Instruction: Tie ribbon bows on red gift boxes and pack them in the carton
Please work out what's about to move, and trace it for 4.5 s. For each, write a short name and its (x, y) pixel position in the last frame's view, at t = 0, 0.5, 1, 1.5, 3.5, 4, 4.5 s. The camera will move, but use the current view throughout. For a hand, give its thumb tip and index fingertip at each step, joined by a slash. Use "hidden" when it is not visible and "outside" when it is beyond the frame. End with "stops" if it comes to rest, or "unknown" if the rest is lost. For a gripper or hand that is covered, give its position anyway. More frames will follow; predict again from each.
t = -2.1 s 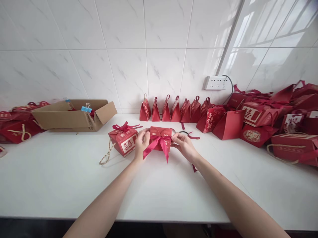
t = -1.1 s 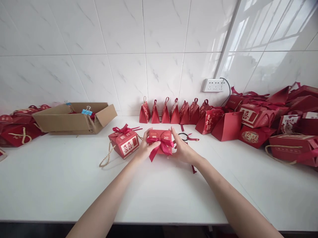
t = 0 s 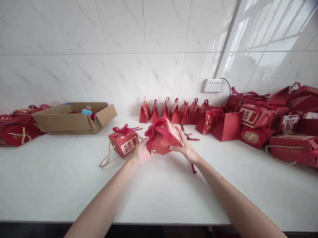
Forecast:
red gift box with ribbon bow: (164, 137) (165, 136) (165, 136) (165, 136) outside hidden hidden
left hand: (150, 135)/(160, 134) (162, 152)/(165, 136) stops

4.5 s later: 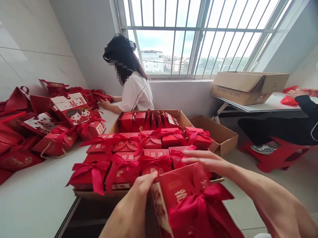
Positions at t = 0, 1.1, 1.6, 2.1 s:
red gift box with ribbon bow: (186, 204) (208, 163) stops
left hand: (171, 227)/(158, 169) (167, 190)/(177, 168) (179, 193)/(178, 168) outside
right hand: (209, 193)/(192, 147) (217, 150)/(206, 139) (187, 138)/(182, 134) (172, 144)/(170, 136)

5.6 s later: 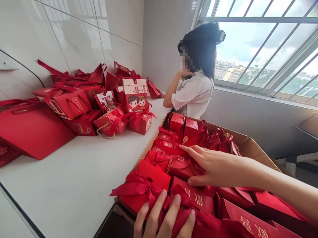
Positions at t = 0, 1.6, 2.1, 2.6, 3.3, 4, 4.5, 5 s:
small red gift box with bow: (182, 165) (211, 173) (212, 155) (203, 157) (196, 152) (183, 153) stops
right hand: (188, 180)/(180, 146) (237, 198)/(210, 156) (220, 153)/(210, 142) unknown

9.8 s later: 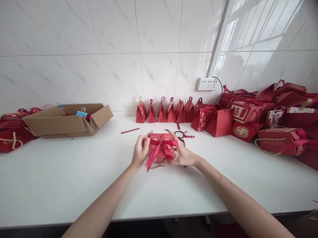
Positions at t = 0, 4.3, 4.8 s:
red gift bag with window and strap: (220, 123) (220, 123) (196, 136)
left hand: (149, 137)/(147, 143) (150, 147)/(148, 150) (148, 146)/(146, 150)
right hand: (167, 165)/(166, 131) (194, 132)/(193, 130) unknown

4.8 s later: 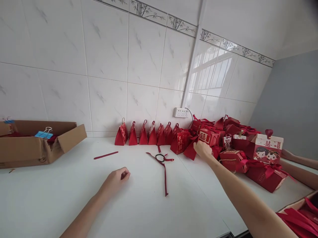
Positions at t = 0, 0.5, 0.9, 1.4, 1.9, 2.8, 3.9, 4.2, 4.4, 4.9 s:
red gift bag with window and strap: (179, 159) (145, 183) (141, 187) (144, 185) (148, 175) (151, 187) (155, 190) (156, 189) (156, 190) (163, 185)
left hand: (129, 175)/(126, 181) (129, 165)/(137, 163) (133, 163)/(132, 168) (147, 150)/(144, 153) (142, 157)/(142, 162) (151, 160)/(149, 168) (153, 163)/(152, 170) (153, 167)/(152, 171) (152, 168)/(150, 164) (152, 167)/(145, 160)

